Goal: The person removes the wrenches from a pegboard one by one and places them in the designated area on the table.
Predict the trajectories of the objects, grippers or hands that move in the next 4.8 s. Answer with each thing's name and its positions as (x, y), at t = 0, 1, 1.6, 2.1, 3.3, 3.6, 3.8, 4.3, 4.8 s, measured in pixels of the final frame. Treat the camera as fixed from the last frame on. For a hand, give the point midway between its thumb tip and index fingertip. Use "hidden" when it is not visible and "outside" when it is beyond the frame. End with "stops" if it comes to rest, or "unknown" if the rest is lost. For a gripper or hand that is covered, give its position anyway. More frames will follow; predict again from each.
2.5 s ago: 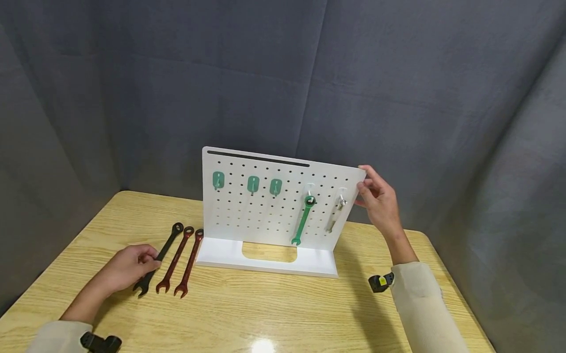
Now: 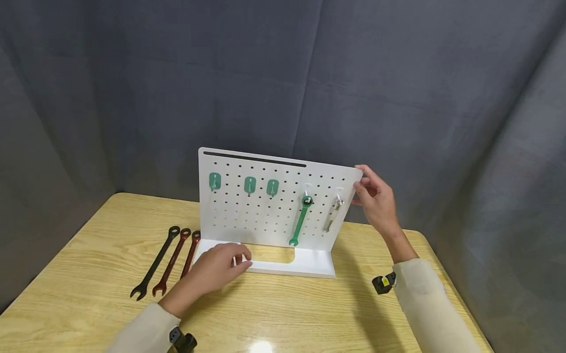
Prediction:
green combination wrench: (301, 221) (301, 221) (301, 221) (301, 221) (303, 229) stops
left hand: (255, 255) (286, 228) (293, 230) (297, 229) (302, 242) (302, 243) (302, 244) stops

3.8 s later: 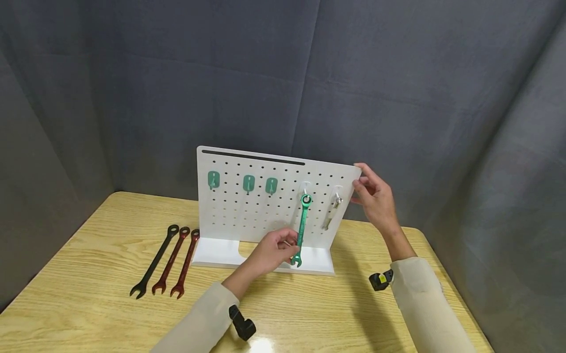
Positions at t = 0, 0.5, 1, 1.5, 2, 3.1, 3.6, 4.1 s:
green combination wrench: (302, 229) (302, 230) (303, 231) (304, 233) (300, 234) (253, 243) (228, 241) (191, 239)
left hand: (301, 242) (302, 243) (304, 245) (304, 246) (299, 249) (254, 257) (232, 254) (197, 251)

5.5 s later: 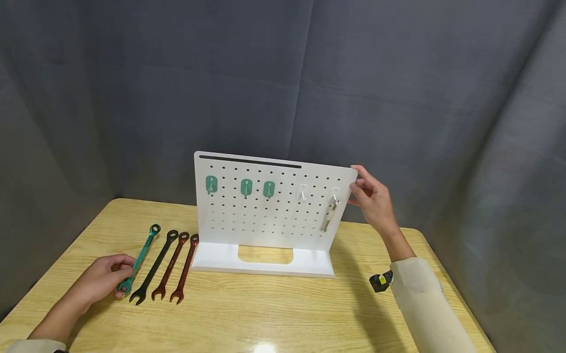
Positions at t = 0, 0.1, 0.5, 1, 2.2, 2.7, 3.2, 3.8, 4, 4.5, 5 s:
left hand: (147, 261) (147, 263) (147, 263) (147, 261) (159, 262) (215, 260) (272, 261) (297, 244) (302, 236) (319, 226) (330, 224)

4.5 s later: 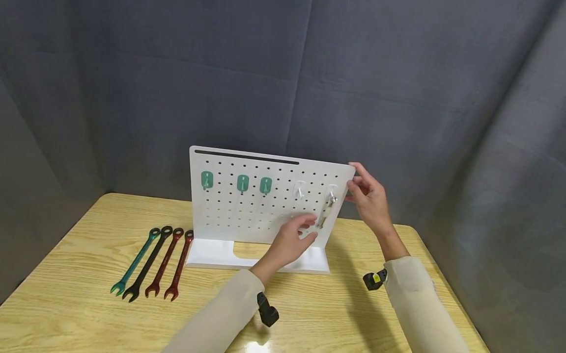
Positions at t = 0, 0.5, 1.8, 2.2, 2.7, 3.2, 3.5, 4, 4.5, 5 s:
small silver wrench with white label: (325, 211) (327, 214) (333, 224) (334, 227) (320, 241) (290, 255) (264, 256) (222, 254) (181, 246) (145, 244)
left hand: (316, 223) (327, 221) (334, 223) (335, 225) (321, 240) (293, 251) (270, 252) (231, 249) (192, 239) (159, 236)

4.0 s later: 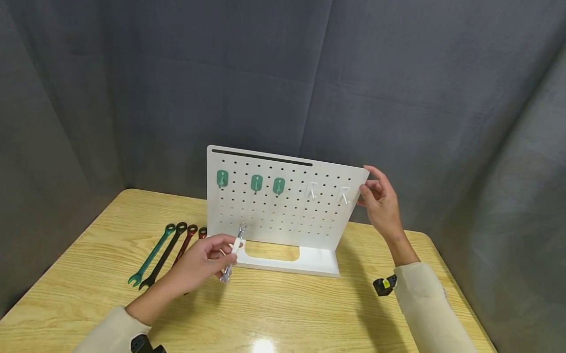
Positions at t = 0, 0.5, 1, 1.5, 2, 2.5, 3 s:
small silver wrench with white label: (234, 251) (195, 242) (161, 239) (142, 244) (144, 248) stops
left hand: (243, 247) (206, 235) (174, 231) (157, 239) (156, 243) (158, 241) (160, 238)

